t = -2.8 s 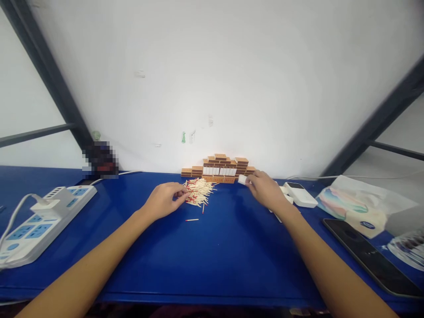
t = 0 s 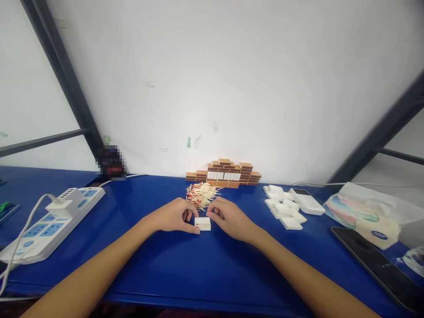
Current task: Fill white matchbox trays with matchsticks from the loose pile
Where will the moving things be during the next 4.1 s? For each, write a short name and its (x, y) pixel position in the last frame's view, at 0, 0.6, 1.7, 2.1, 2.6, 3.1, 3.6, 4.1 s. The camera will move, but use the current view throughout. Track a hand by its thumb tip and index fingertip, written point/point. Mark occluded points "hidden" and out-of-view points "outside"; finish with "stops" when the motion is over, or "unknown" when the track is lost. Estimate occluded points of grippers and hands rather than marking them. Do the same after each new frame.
right hand: (210, 213)/(210, 216) (206, 203)/(207, 202) (212, 214)/(212, 216) (211, 217)/(211, 219) (214, 215)/(215, 217) (214, 216)/(215, 218) (208, 217)/(208, 218) (208, 216)/(207, 218)

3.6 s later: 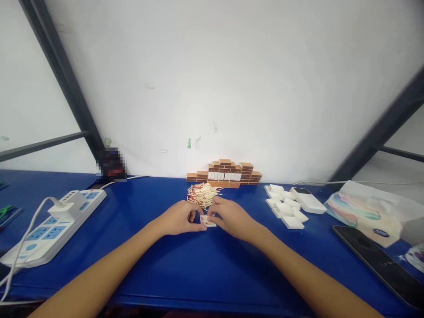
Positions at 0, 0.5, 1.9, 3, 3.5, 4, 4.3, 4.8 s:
white matchbox tray: (208, 221) (209, 221) (204, 205) (204, 211) (206, 213) stops
left hand: (208, 231)/(203, 221) (208, 231)/(204, 220) (201, 212)/(197, 205) (203, 217)/(200, 210) (206, 221)/(203, 212) (206, 224)/(202, 216) stops
right hand: (210, 219)/(211, 219) (210, 217)/(209, 219) (224, 200)/(226, 203) (217, 202)/(218, 203) (217, 202)/(218, 205) (212, 214)/(211, 217) (211, 215)/(210, 218) (215, 213)/(215, 216)

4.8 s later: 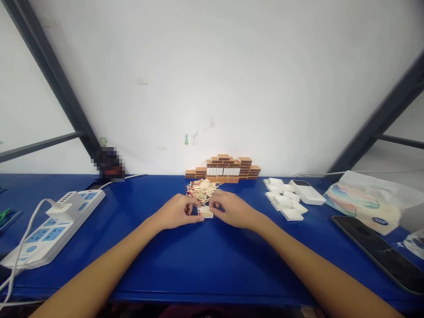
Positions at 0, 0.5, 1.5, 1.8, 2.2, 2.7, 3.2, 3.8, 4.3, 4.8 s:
white matchbox tray: (205, 212) (204, 206) (205, 209) (207, 217) (208, 220) (208, 220) (209, 218) (202, 206) (201, 208) (204, 211)
left hand: (204, 220)/(202, 211) (202, 214)/(200, 205) (204, 216)/(203, 206) (205, 225)/(202, 217) (205, 228)/(203, 219) (205, 229)/(202, 220) (204, 226)/(204, 217) (198, 213)/(196, 206) (200, 216)/(198, 209) (202, 219)/(198, 212)
right hand: (214, 209)/(214, 212) (216, 198)/(215, 202) (210, 207)/(210, 209) (211, 216)/(211, 218) (211, 215)/(210, 217) (209, 215)/(207, 219) (212, 214)/(211, 218) (216, 203)/(210, 206) (219, 205)/(222, 207) (215, 198)/(217, 202)

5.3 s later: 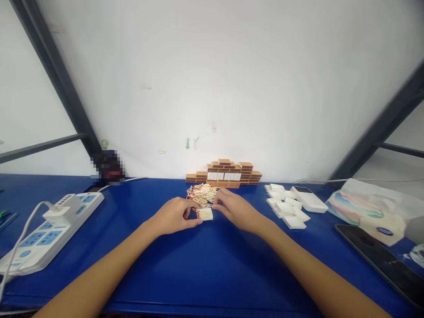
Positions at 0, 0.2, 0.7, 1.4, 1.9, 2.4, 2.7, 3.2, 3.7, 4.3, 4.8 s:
white matchbox tray: (205, 214) (206, 215) (204, 212) (205, 218) (203, 216) (204, 217) (206, 218) (205, 221) (214, 234) (209, 225) (206, 218)
red-tipped matchstick: hidden hidden (228, 212) (225, 210) (225, 206) (223, 207) (206, 212) hidden hidden hidden hidden
left hand: (202, 222)/(200, 213) (202, 224)/(201, 214) (201, 220)/(199, 211) (202, 226)/(201, 217) (200, 224)/(199, 215) (200, 224)/(199, 215) (202, 226)/(197, 221) (201, 228)/(200, 221) (208, 244)/(207, 234) (205, 233)/(204, 225) (204, 226)/(200, 218)
right hand: (215, 205)/(217, 207) (211, 210)/(212, 212) (223, 197)/(223, 201) (228, 209)/(232, 212) (226, 204)/(230, 208) (225, 205)/(228, 210) (211, 211)/(213, 214) (213, 207)/(214, 209) (210, 207)/(208, 203) (213, 202)/(214, 204) (207, 206)/(209, 210)

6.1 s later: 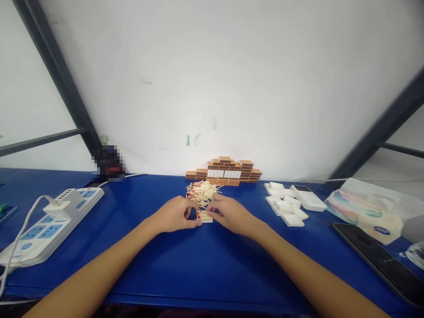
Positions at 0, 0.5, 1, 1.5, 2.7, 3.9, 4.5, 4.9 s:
white matchbox tray: (205, 216) (205, 217) (206, 218) (206, 218) (206, 219) (207, 220) (200, 206) (197, 199)
left hand: (201, 224)/(200, 216) (201, 225)/(201, 216) (202, 226)/(199, 221) (203, 225)/(198, 221) (202, 226)/(201, 218) (201, 227)/(200, 221) (195, 213)/(195, 205) (192, 206)/(191, 199)
right hand: (210, 213)/(210, 216) (209, 215)/(207, 218) (206, 219)/(207, 220) (207, 215)/(209, 216) (207, 213)/(209, 214) (206, 214)/(208, 213) (213, 199)/(216, 203) (209, 208)/(209, 205)

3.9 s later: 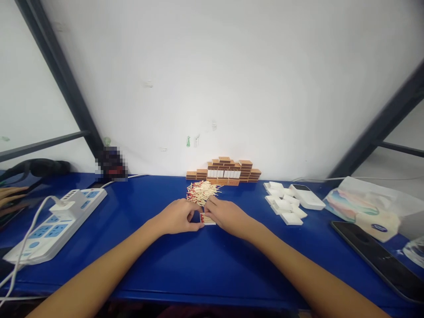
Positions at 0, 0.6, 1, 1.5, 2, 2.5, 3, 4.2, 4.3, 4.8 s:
white matchbox tray: (207, 219) (201, 205) (197, 199) (194, 196) (194, 197) (197, 202) (203, 206) (196, 198) (196, 200) (202, 208)
left hand: (202, 226)/(201, 220) (196, 212)/(196, 205) (192, 206)/(192, 199) (189, 202)/(188, 195) (190, 203)/(189, 196) (193, 206)/(192, 199) (198, 213)/(199, 206) (193, 204)/(191, 197) (192, 204)/(192, 197) (199, 214)/(199, 208)
right hand: (206, 213)/(209, 213) (213, 198)/(216, 203) (209, 207)/(209, 204) (204, 207)/(207, 207) (211, 208)/(214, 206) (217, 197)/(218, 200) (210, 202)/(210, 204) (216, 205)/(217, 209) (218, 204)/(219, 208) (215, 198)/(217, 202)

